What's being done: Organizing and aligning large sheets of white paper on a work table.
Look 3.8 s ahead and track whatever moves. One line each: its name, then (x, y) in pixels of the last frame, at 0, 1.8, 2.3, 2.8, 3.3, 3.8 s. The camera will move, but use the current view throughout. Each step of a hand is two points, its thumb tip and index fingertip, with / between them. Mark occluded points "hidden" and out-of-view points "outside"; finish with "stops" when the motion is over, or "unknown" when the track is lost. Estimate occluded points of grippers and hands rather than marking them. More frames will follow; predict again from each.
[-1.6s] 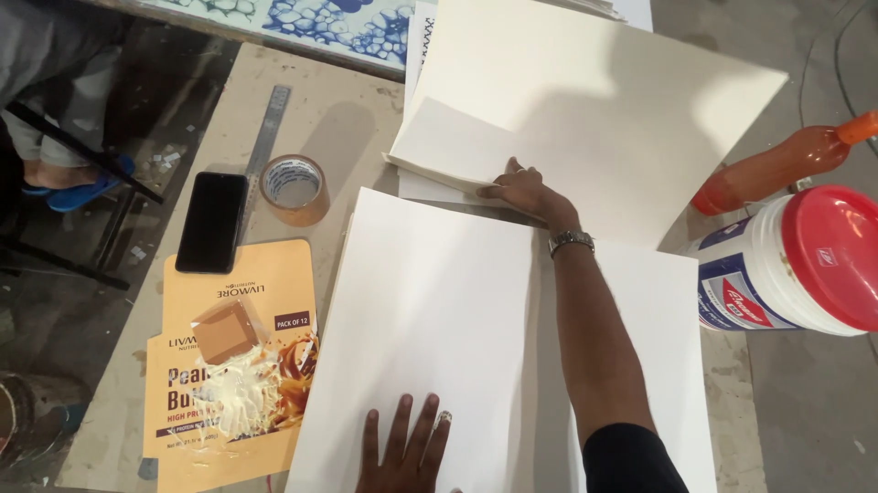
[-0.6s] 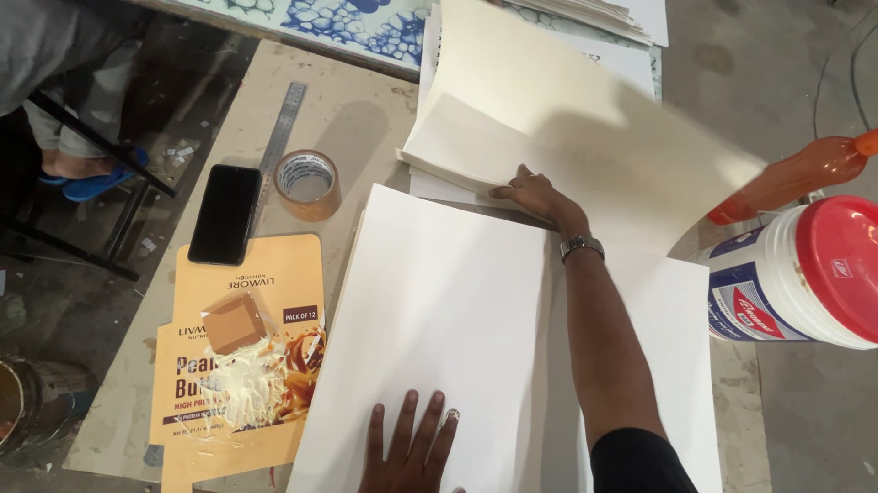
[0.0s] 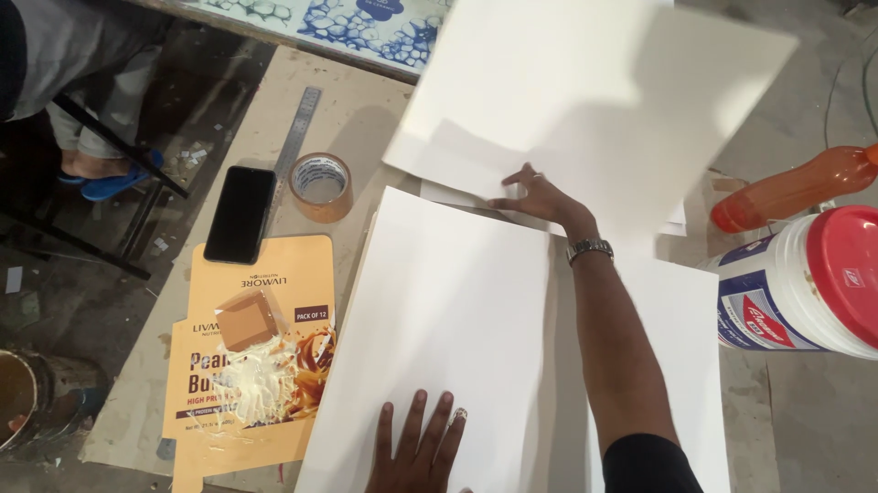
large white paper sheet: (583, 110) (526, 390) stops
left hand: (475, 479)/(456, 413) outside/(287, 483) (290, 481)/(273, 445) (291, 446)/(276, 412) outside/(305, 471) (277, 439)/(252, 411)
right hand: (491, 203)/(506, 191) (472, 349)/(468, 333) (470, 345)/(466, 330) (445, 364)/(461, 322) (447, 365)/(462, 323) (442, 368)/(453, 325)

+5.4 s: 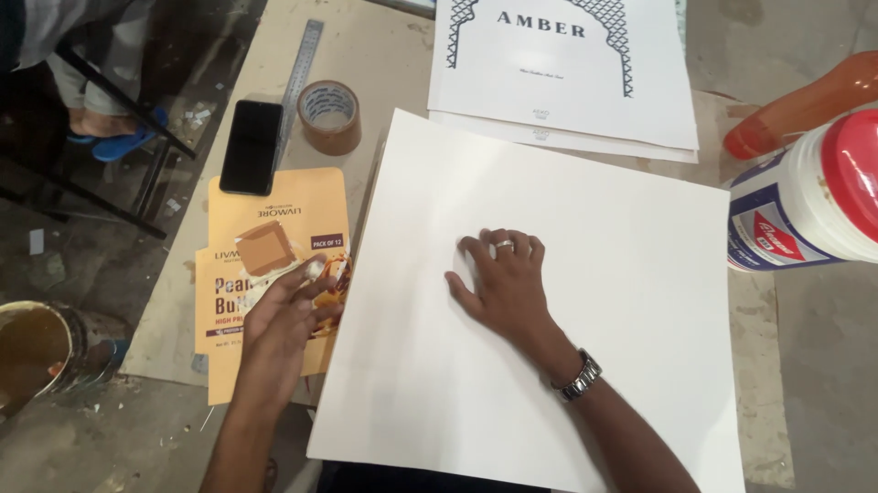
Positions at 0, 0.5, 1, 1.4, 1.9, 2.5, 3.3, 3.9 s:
left hand: (308, 301)/(317, 269) (353, 215)/(355, 187) (389, 129)/(398, 119) (387, 132)/(398, 119) (389, 128)/(400, 115) (385, 128)/(397, 117) (359, 236)/(374, 223) (314, 412)/(326, 406)
right hand: (451, 279)/(466, 246) (445, 283)/(451, 234) stops

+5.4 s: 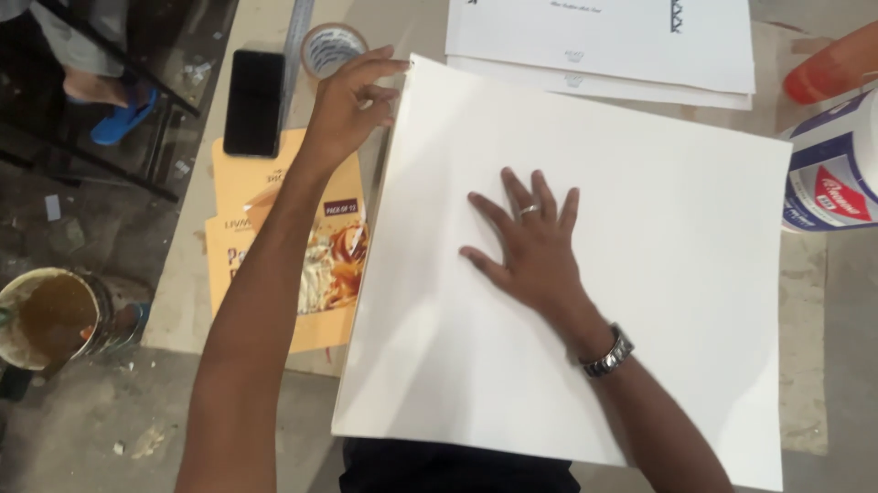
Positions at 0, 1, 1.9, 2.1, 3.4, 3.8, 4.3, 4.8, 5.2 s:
large white paper sheet: (576, 274) (576, 274) (576, 274) (576, 274) (576, 274) (576, 274) (568, 225) (689, 28) outside
left hand: (387, 108)/(404, 66) (377, 174)/(396, 157) (325, 434)/(336, 415) (330, 463)/(341, 436) (449, 440)/(471, 332) (458, 446)/(478, 339) (490, 432)/(496, 416) (492, 383)/(477, 325) (492, 384)/(470, 330)
right hand: (464, 253)/(476, 199) (465, 254)/(476, 200) (466, 253)/(478, 203) (467, 253)/(477, 204) (487, 440)/(493, 350) (485, 456)/(497, 355) (521, 374)/(503, 323) (577, 115)/(576, 104) (544, 68)/(558, 57)

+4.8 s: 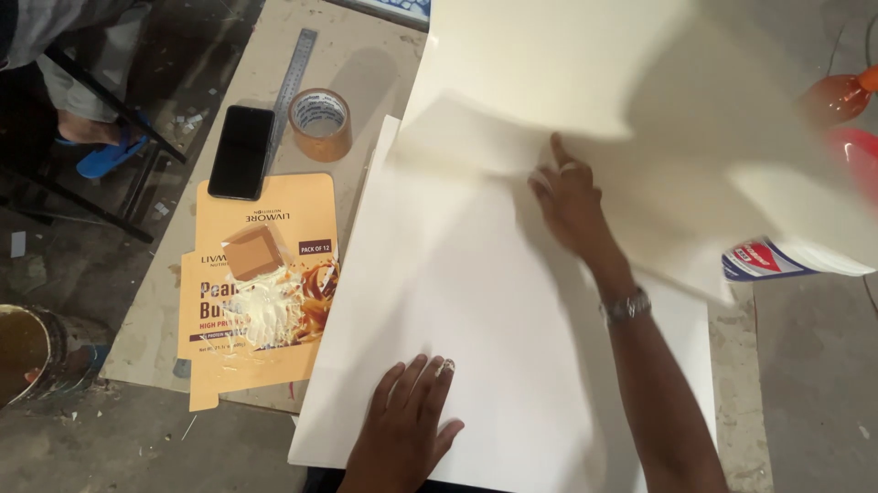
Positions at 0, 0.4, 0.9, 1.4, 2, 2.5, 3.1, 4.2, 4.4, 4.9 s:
large white paper sheet: (617, 123) (610, 91) (605, 92) (592, 96) (606, 85) (501, 5) (558, 312) (517, 324) (517, 324) (504, 315)
left hand: (459, 427)/(446, 367) (459, 431)/(438, 374) (459, 435)/(438, 383) (454, 428)/(437, 379) (456, 426)/(439, 378) (463, 429)/(441, 374) (458, 427)/(438, 368) (456, 426)/(442, 365) (456, 429)/(442, 368) (359, 453)/(354, 380)
right hand: (533, 185)/(532, 175) (506, 146)/(518, 138) (504, 143)/(516, 148) (505, 140)/(533, 134) (504, 139)/(526, 139) (513, 123)/(522, 120) (449, 297)/(453, 270) (438, 309)/(447, 258) (438, 309)/(442, 258) (472, 220)/(488, 179)

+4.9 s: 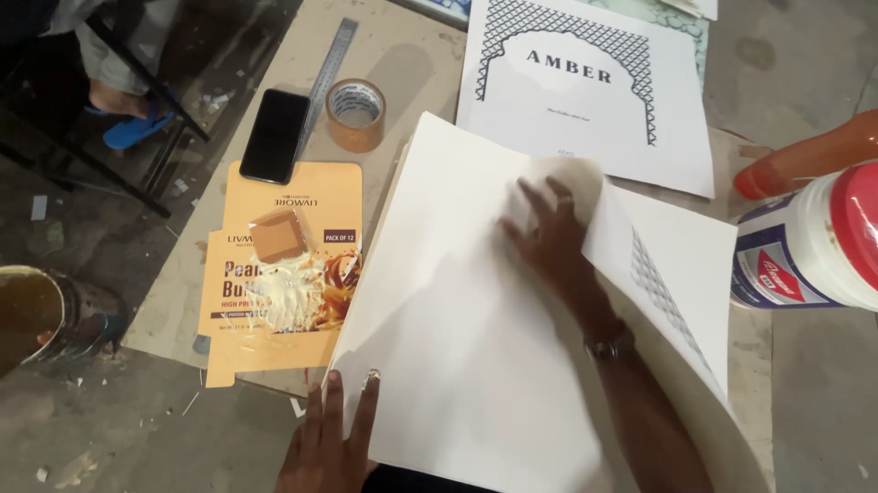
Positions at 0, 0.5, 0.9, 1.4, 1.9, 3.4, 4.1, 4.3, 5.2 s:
large white paper sheet: (528, 322) (567, 327) (549, 323) stops
left hand: (372, 450)/(375, 375) (341, 429)/(359, 379) (312, 420)/(361, 367) (320, 420)/(364, 368) (329, 421)/(367, 366) (326, 413)/(365, 367) stops
right hand: (501, 228)/(519, 190) (505, 181)/(536, 156) (508, 182)/(534, 166) (504, 184)/(531, 169) (476, 243)/(473, 219) (448, 291)/(450, 251) (446, 292)/(449, 256) (446, 292)/(449, 261) (436, 320)/(446, 272)

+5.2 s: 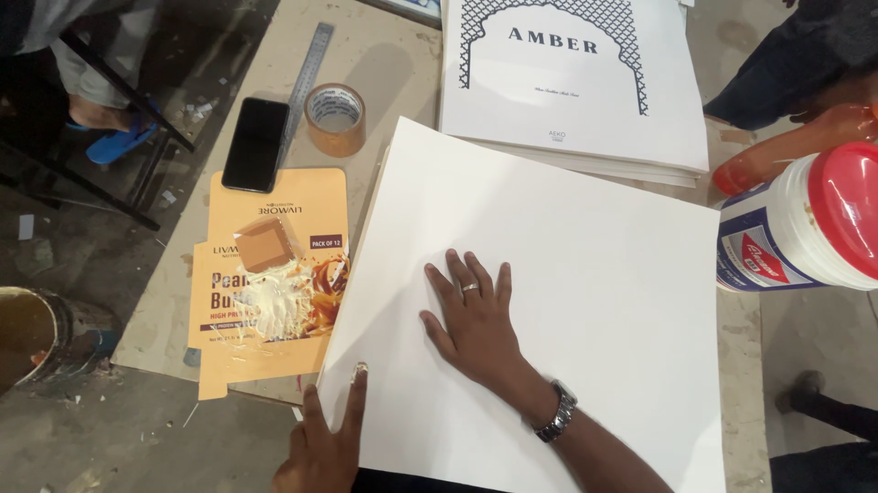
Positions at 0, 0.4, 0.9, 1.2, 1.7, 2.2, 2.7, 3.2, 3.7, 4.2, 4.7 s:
left hand: (322, 413)/(359, 368) (305, 420)/(286, 350) (294, 345)/(271, 313) (295, 338)/(276, 312) (287, 359)/(272, 347) (242, 352)/(258, 331) (257, 368)/(248, 347) (244, 335)/(269, 308) (393, 161)/(401, 140) (399, 144)/(405, 103) (403, 139)/(393, 95)
right hand: (425, 316)/(434, 268) (417, 330)/(428, 271) (416, 331)/(428, 273) (416, 331)/(427, 272) (416, 333)/(427, 275) (418, 335)/(429, 277) (421, 328)/(432, 274) (442, 299)/(460, 247) (444, 300)/(450, 256) (445, 302)/(454, 255) (444, 304)/(457, 253)

